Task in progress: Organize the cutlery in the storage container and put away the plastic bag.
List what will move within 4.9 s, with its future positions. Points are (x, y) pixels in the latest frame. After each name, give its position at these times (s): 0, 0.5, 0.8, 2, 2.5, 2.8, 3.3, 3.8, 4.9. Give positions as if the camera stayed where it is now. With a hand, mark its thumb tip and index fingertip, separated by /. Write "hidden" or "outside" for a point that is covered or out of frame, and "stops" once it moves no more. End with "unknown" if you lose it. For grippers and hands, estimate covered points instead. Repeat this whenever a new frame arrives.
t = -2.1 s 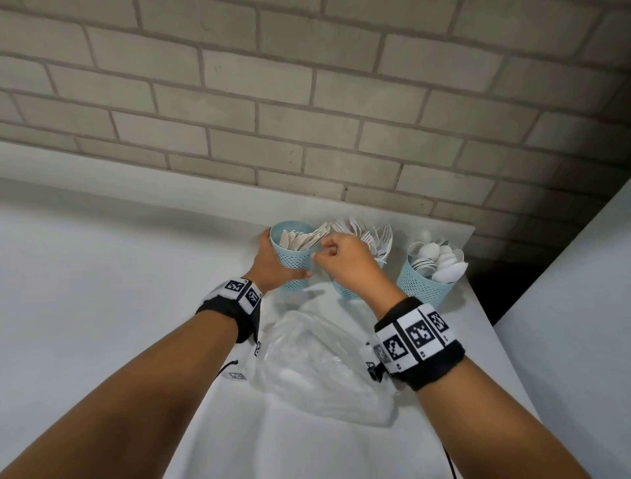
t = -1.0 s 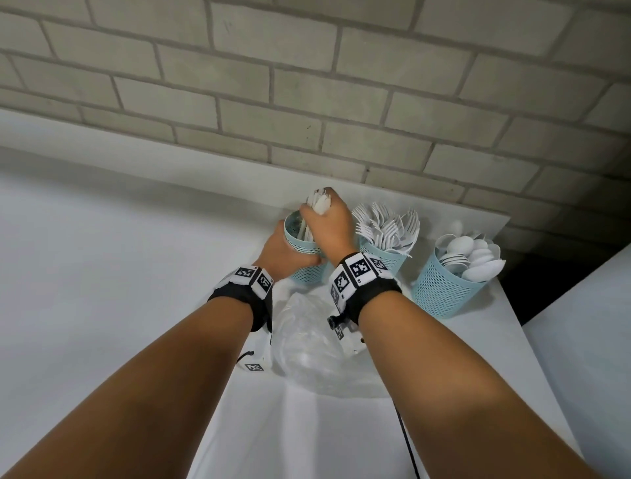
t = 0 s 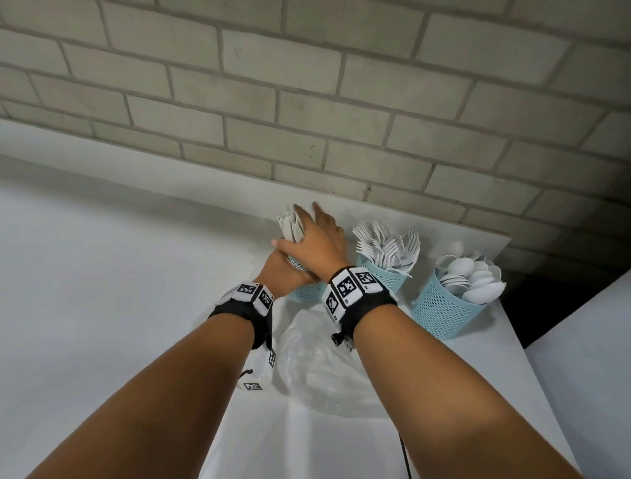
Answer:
light blue mesh knife cup: (308, 277) (307, 271) (306, 273) (306, 266) (304, 266) (305, 265) (309, 260) stops
bunch of white plastic knives: (292, 231) (302, 223) (288, 228) (313, 222) (309, 221) (302, 225) stops
bunch of white plastic forks: (387, 247) (387, 247) (387, 247) (387, 247) (387, 247) (387, 247) (387, 247) (387, 247) (389, 232)
left hand: (321, 277)/(307, 244) (328, 278)/(309, 238) (326, 278)/(307, 243) (326, 279)/(300, 238) (328, 278)/(303, 238) (327, 276)/(299, 236) (316, 285)/(290, 282) (377, 297)/(359, 271) (391, 293)/(368, 246)
right hand: (276, 239)/(295, 208) (279, 224)/(298, 209) (275, 233)/(288, 221) (298, 209)/(322, 184) (300, 214)/(314, 195) (301, 206)/(318, 192) (375, 215)/(387, 198) (368, 270)/(422, 250) (364, 244)/(401, 195)

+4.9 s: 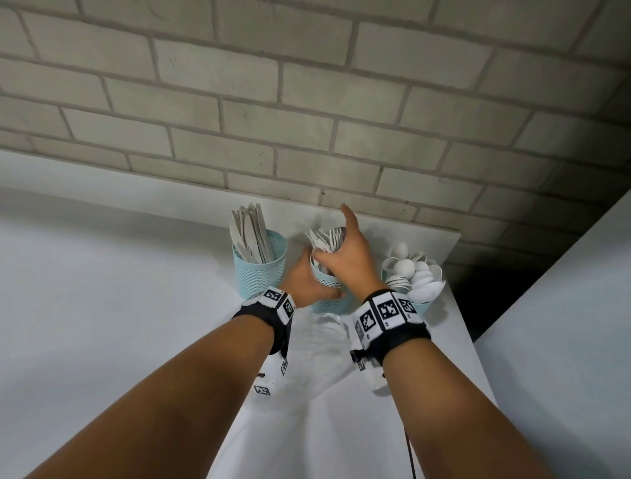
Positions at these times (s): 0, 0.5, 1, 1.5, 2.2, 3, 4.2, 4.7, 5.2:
light blue mesh fork cup: (329, 282) (326, 280) (323, 278) (323, 278) (318, 276) (322, 277) (324, 284) stops
light blue mesh spoon cup: (412, 301) (412, 301) (412, 301) (412, 301) (412, 301) (412, 301) (396, 309) (394, 307) (390, 306)
bunch of white plastic spoons: (413, 277) (413, 277) (413, 277) (413, 277) (413, 277) (413, 277) (402, 265) (394, 258) (389, 261)
left hand: (343, 297)/(322, 251) (347, 292)/(320, 253) (339, 292)/(308, 248) (337, 289)/(310, 247) (338, 290)/(311, 248) (336, 294)/(310, 247) (413, 311)/(399, 273) (413, 307)/(388, 272) (409, 303)/(384, 268)
right hand: (311, 251)/(346, 200) (307, 242)/(340, 211) (304, 240)/(346, 192) (307, 233)/(366, 193) (311, 241)/(323, 227) (319, 233)/(327, 211) (378, 271)/(417, 232) (375, 262)/(387, 248) (376, 260)/(389, 251)

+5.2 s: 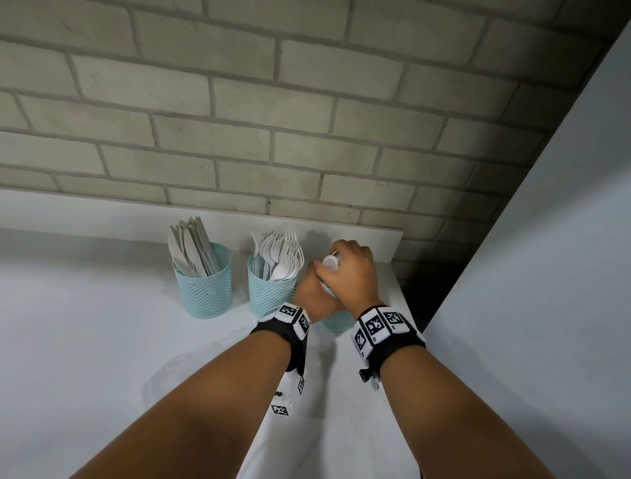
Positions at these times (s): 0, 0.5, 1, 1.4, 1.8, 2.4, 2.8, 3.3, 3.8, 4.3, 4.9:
bunch of white plastic spoons: (332, 263) (343, 263) (337, 266) (339, 261) (337, 260) (340, 266) (345, 272) stops
clear plastic bag: (217, 368) (217, 368) (217, 368) (217, 368) (217, 368) (217, 368) (217, 368) (217, 368) (190, 468) (209, 403) (222, 418)
left hand: (354, 302)/(330, 270) (352, 304)/(327, 266) (350, 304)/(327, 268) (352, 305)/(326, 265) (353, 305)/(326, 264) (354, 308)/(322, 268) (322, 320)/(304, 325) (192, 304)/(161, 323) (238, 297)/(238, 321) (225, 281)/(236, 305) (253, 294)/(249, 305)
right hand: (319, 263)/(332, 253) (326, 253)/(360, 222) (322, 257)/(331, 260) (327, 246)/(336, 257) (326, 255)/(330, 249) (325, 242)/(337, 229) (366, 241)/(375, 236) (344, 326)/(340, 332) (247, 300)/(214, 358) (277, 295)/(235, 332) (254, 299)/(231, 328)

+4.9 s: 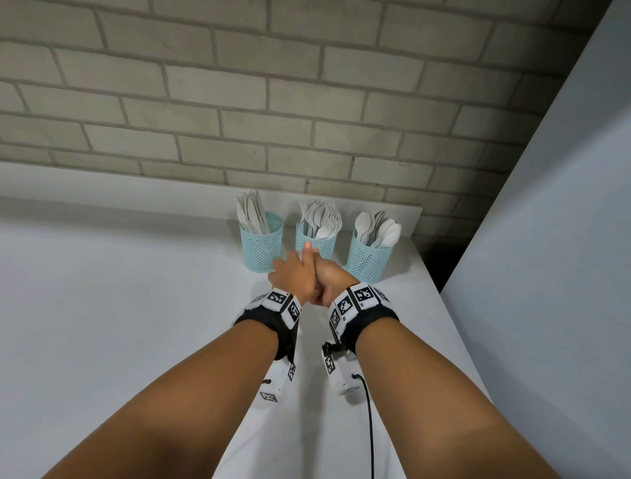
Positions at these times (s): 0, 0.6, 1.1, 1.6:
left hand: (308, 242)/(301, 256) (311, 239)/(302, 254) (320, 238)/(330, 253) (343, 250)/(341, 255)
right hand: (306, 249)/(289, 271) (322, 236)/(295, 262) (323, 244)/(310, 246) (362, 238)/(335, 252)

